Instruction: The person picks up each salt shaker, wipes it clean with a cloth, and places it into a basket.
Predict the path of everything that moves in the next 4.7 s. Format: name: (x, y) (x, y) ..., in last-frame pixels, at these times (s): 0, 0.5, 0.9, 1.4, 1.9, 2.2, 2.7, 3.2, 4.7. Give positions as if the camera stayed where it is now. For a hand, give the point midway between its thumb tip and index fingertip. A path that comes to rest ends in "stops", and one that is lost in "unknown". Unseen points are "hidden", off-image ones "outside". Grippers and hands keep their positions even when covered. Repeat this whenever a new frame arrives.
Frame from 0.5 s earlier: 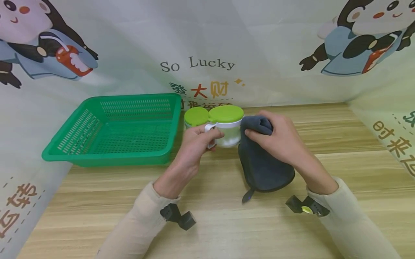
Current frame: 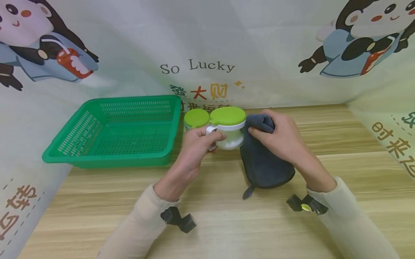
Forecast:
clear salt shaker with green lid: (229, 128) (229, 127) (227, 126) (228, 126) (227, 127) (228, 127) (230, 129) (231, 131) (233, 136)

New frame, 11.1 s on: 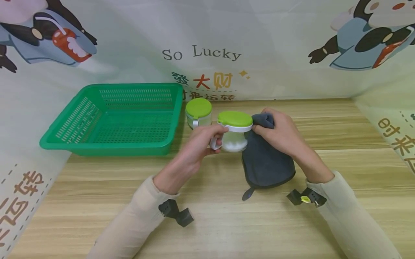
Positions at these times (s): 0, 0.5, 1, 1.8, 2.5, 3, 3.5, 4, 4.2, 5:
clear salt shaker with green lid: (235, 132) (235, 132) (234, 133) (229, 128) (231, 130) (232, 139) (232, 134) (230, 131) (230, 130) (227, 125)
dark gray cloth: (267, 157) (266, 157) (265, 157) (263, 158) (265, 158) (267, 164) (265, 159) (262, 158) (263, 156) (257, 156)
left hand: (217, 133) (218, 134) (217, 135) (211, 130) (214, 132) (220, 140) (217, 137) (215, 134) (214, 133) (209, 128)
right hand: (248, 126) (247, 126) (245, 126) (243, 127) (245, 126) (244, 133) (244, 129) (244, 126) stops

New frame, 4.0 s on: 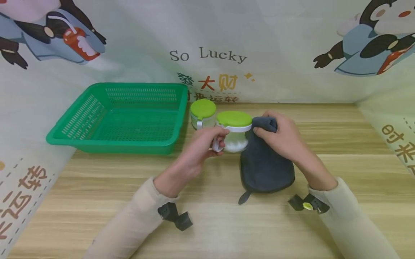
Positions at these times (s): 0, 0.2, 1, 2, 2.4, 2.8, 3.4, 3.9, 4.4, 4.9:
clear salt shaker with green lid: (234, 132) (235, 131) (232, 126) (232, 121) (232, 121) (237, 123) (235, 123) (237, 127) (237, 130) (236, 131)
dark gray cloth: (266, 160) (266, 158) (261, 157) (258, 166) (262, 157) (267, 152) (266, 158) (270, 157) (271, 159) (271, 160)
right hand: (248, 127) (248, 126) (246, 126) (239, 133) (246, 128) (252, 122) (249, 125) (252, 123) (251, 125) (250, 126)

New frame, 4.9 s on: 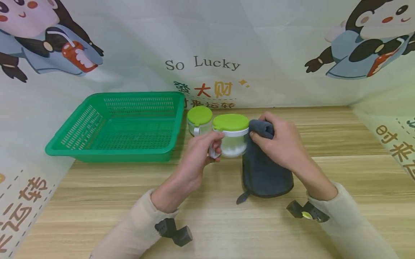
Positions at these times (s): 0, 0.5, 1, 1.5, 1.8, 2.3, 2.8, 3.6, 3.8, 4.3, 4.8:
right hand: (245, 131) (245, 132) (245, 133) (245, 131) (246, 130) (242, 133) (241, 135) (240, 136) (241, 134) (241, 136) (239, 137)

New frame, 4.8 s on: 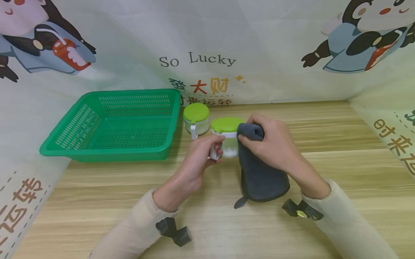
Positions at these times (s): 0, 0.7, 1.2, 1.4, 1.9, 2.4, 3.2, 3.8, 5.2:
clear salt shaker with green lid: (229, 137) (229, 138) (229, 138) (229, 139) (231, 143) (231, 140) (229, 137) (233, 137) (114, 113)
dark gray cloth: (261, 168) (261, 168) (262, 169) (262, 168) (264, 170) (265, 165) (263, 167) (270, 155) (277, 148)
left hand: (217, 141) (216, 142) (217, 142) (217, 143) (219, 146) (220, 143) (216, 141) (213, 141) (108, 103)
right hand: (236, 134) (236, 135) (235, 136) (235, 136) (236, 138) (241, 132) (239, 133) (249, 121) (259, 114)

